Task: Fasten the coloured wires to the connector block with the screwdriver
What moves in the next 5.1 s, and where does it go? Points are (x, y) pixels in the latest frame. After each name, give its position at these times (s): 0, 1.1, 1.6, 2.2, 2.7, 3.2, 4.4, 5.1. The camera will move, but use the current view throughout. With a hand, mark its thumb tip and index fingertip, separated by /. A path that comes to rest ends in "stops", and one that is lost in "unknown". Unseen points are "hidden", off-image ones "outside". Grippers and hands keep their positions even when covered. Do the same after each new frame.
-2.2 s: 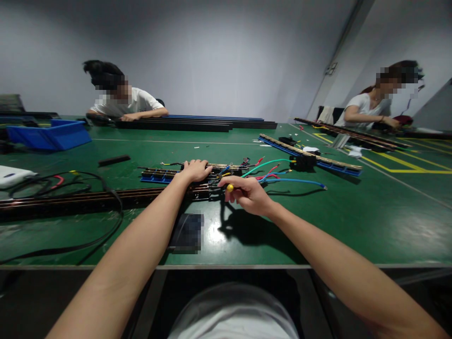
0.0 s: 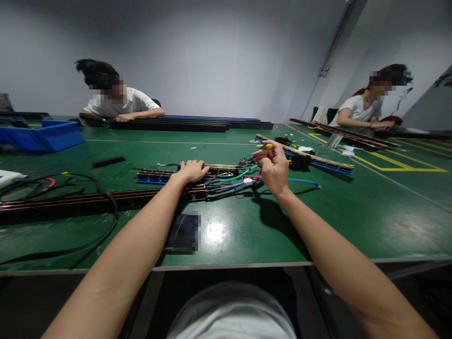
yellow-handled pliers: (261, 155) (266, 153) (254, 165) (236, 176) (236, 174) (259, 161) (224, 192) (253, 167)
bundle of coloured wires: (248, 180) (248, 180) (247, 179) (257, 175) (255, 172) (247, 180) (249, 176) (247, 180)
right hand: (263, 160)/(261, 145) (270, 158)/(269, 142) (249, 163)/(249, 154) (231, 182)/(226, 180) (235, 177)/(230, 173) (268, 148)/(261, 147) (217, 202)/(212, 199) (260, 150)/(253, 150)

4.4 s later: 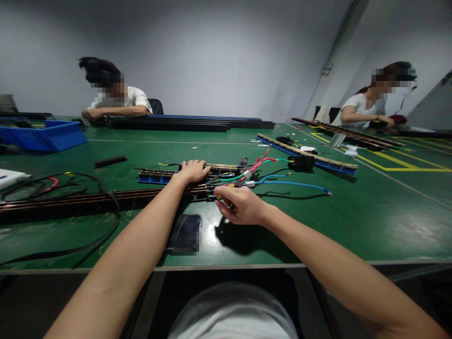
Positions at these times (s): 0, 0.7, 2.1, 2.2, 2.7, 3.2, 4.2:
yellow-handled pliers: (226, 193) (256, 168) (240, 171) (236, 172) (240, 170) (240, 169) (267, 157)
right hand: (220, 203)/(214, 200) (263, 151)/(256, 150) (237, 172)/(239, 160) (234, 177)/(235, 164) (238, 172)/(239, 159) (238, 171)/(237, 160) (268, 154)/(270, 145)

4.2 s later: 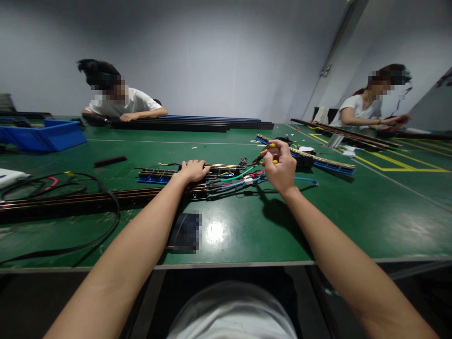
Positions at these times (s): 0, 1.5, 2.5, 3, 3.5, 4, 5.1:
yellow-handled pliers: (266, 156) (271, 153) (247, 170) (238, 179) (242, 169) (257, 160) (262, 160)
right hand: (267, 153)/(268, 144) (274, 156)/(276, 141) (238, 164)/(240, 167) (228, 186)/(229, 188) (239, 176)/(236, 161) (257, 163)/(255, 150) (272, 149)/(264, 146)

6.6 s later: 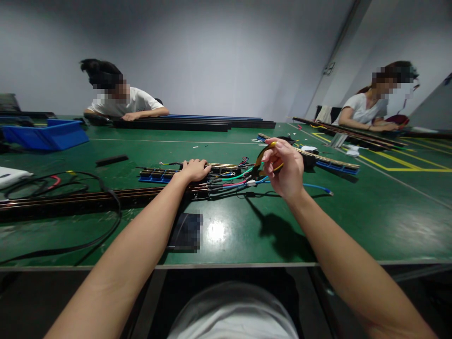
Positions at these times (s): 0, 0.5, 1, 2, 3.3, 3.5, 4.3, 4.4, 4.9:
yellow-handled pliers: (264, 160) (245, 175) (252, 170) (270, 153) (258, 161) (273, 153) (254, 165) (258, 160) (244, 164)
right hand: (276, 142)/(268, 143) (239, 178)/(236, 179) (249, 175)/(246, 164) (268, 148)/(271, 140) (251, 163)/(251, 155) (269, 149)/(273, 140) (249, 166)/(246, 160) (254, 161)/(253, 152) (246, 161)/(251, 151)

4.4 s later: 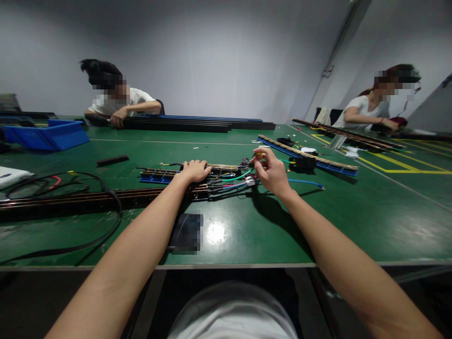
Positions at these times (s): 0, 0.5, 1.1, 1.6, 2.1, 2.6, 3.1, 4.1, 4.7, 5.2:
yellow-handled pliers: (258, 162) (244, 166) (226, 179) (246, 169) (245, 167) (237, 173) (240, 175) (272, 156) (263, 157) (256, 161)
right hand: (253, 163)/(252, 154) (246, 163)/(250, 153) (226, 192)/(216, 190) (241, 167)/(245, 158) (240, 167)/(243, 158) (234, 178)/(230, 171) (237, 177)/(232, 172) (274, 149)/(277, 143) (257, 153)/(263, 148) (249, 161)/(254, 153)

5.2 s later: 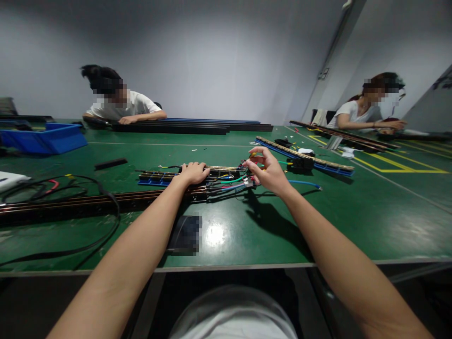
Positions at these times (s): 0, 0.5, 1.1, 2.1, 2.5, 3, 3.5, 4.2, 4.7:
yellow-handled pliers: (253, 163) (235, 177) (249, 168) (256, 162) (259, 158) (261, 161) (264, 157) (265, 156) (256, 161)
left hand: (210, 169)/(206, 168) (210, 169)/(206, 168) (210, 169)/(206, 168) (241, 184)/(239, 176) (239, 171)/(241, 170) (242, 174)/(245, 172) (224, 155)/(223, 164) (214, 166)/(206, 168) (214, 166)/(206, 169)
right hand: (245, 162)/(250, 155) (232, 188)/(227, 182) (245, 170)/(244, 162) (263, 149)/(265, 150) (262, 152)/(259, 146) (254, 156)/(256, 149) (264, 150)/(264, 145) (261, 163)/(264, 145) (255, 171)/(251, 152)

